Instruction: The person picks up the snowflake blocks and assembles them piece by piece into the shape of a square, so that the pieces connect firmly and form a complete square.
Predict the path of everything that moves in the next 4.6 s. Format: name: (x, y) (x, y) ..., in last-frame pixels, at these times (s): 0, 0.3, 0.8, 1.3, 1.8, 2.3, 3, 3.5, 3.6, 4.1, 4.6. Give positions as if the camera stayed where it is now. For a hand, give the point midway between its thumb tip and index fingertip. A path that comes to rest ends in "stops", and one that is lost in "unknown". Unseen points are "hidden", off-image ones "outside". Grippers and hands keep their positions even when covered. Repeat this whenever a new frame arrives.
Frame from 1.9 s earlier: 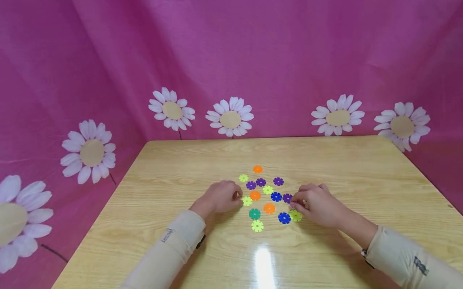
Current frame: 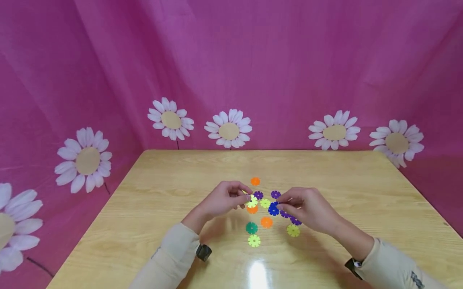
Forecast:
blue snowflake block: (274, 209) (272, 199) (269, 198) (268, 196) (267, 196) (268, 198) (264, 191) stops
purple snowflake block: (296, 220) (296, 220) (296, 220) (296, 220) (296, 220) (296, 220) (296, 220) (294, 217) (294, 217) (294, 217) (283, 202)
right hand: (279, 204) (277, 199) (275, 198) (274, 196) (274, 196) (272, 200) (284, 204) (293, 215) (293, 216) (294, 215) (286, 200)

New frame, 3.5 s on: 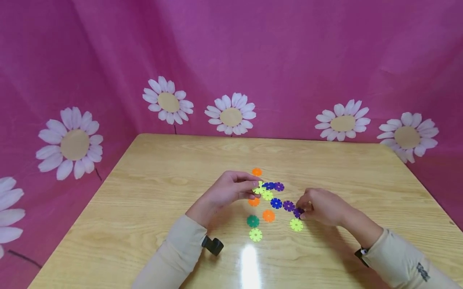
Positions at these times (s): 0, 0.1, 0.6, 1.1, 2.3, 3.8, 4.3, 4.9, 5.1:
yellow-green snowflake block: (259, 188) (259, 188) (259, 189) (259, 190) (259, 193) (251, 211) stops
blue snowflake block: (269, 185) (269, 186) (269, 187) (269, 188) (269, 191) (261, 207) stops
purple snowflake block: (299, 213) (298, 212) (299, 213) (289, 198) (281, 193) (272, 206) stops
left hand: (261, 181) (261, 181) (262, 182) (261, 183) (262, 185) (269, 196) stops
right hand: (297, 211) (297, 211) (298, 211) (292, 196) (283, 189) (274, 199) (287, 196) (289, 203) (288, 205)

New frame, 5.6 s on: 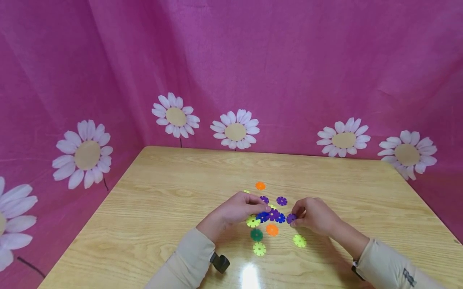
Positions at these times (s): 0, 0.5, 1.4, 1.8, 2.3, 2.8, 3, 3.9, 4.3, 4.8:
purple snowflake block: (292, 218) (288, 224) (287, 221) (283, 210) (283, 209) stops
right hand: (291, 218) (293, 215) (289, 216) (287, 207) stops

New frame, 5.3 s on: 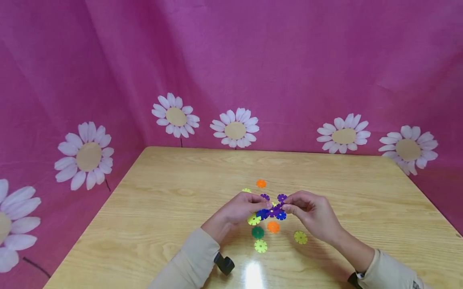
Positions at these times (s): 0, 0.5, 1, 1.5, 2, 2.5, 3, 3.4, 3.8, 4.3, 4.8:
yellow-green snowflake block: (254, 219) (246, 232) (246, 231) (246, 228) (246, 228) (246, 228) (246, 229) (247, 229) (248, 231) (247, 229) (250, 233)
blue snowflake block: (263, 214) (256, 227) (256, 224) (256, 222) (255, 222) (255, 222) (255, 222) (256, 222) stops
purple snowflake block: (273, 212) (265, 222) stops
purple snowflake block: (280, 206) (272, 216) (272, 216) (272, 214) stops
yellow-green snowflake block: (301, 237) (301, 237) (301, 237) (301, 237) (300, 236) (301, 236) (291, 213) (285, 206) (281, 206) stops
left hand: (273, 202) (276, 208) (277, 210) (275, 211) (274, 210) stops
right hand: (284, 204) (277, 212) (278, 210) (288, 221) (299, 233) (300, 233) (292, 211) (289, 202) (285, 202) (283, 204) (281, 204)

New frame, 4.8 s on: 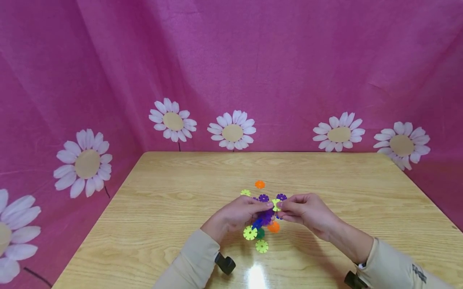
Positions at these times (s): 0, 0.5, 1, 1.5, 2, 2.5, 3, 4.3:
yellow-green snowflake block: (250, 233) (253, 244) (250, 242) (250, 242) (249, 241) stops
blue snowflake block: (258, 225) (259, 235) (256, 233) (256, 233) (256, 232) stops
purple snowflake block: (265, 218) (266, 228) (262, 227) (262, 226) (261, 225) stops
right hand: (280, 204) (279, 209) (280, 210) (281, 213) (281, 212) (283, 209) (285, 209) (279, 210)

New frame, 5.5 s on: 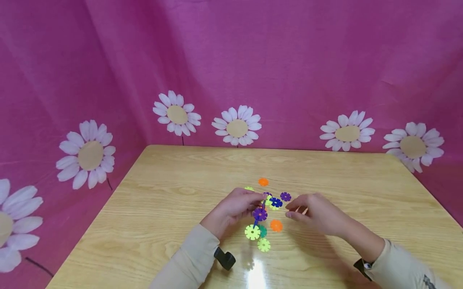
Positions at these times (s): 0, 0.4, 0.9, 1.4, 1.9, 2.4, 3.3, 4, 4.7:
yellow-green snowflake block: (252, 232) (252, 231) (254, 232) (254, 230) (256, 233) (268, 241) (285, 254) (275, 253) (277, 256)
blue snowflake block: (256, 222) (256, 222) (257, 222) (258, 221) (259, 223) (268, 230) (281, 242) (272, 240) (275, 244)
purple snowflake block: (260, 214) (260, 213) (261, 214) (261, 212) (262, 214) (268, 219) (276, 230) (271, 229) (273, 232)
purple snowflake block: (263, 206) (263, 204) (264, 205) (263, 203) (265, 205) (268, 209) (270, 218) stops
yellow-green snowflake block: (269, 201) (268, 199) (269, 200) (268, 198) (271, 200) (269, 201) (266, 213) (264, 214) (269, 214)
orange snowflake block: (276, 226) (275, 225) (275, 222) (283, 213) (290, 207) (291, 205) (288, 207) (285, 208) (286, 212)
left hand: (268, 197) (267, 196) (268, 196) (267, 195) (269, 196) (272, 196) (276, 206) (275, 205) (282, 206)
right hand: (285, 210) (274, 224) (276, 220) (285, 210) (292, 202) (293, 200) (291, 200) stops

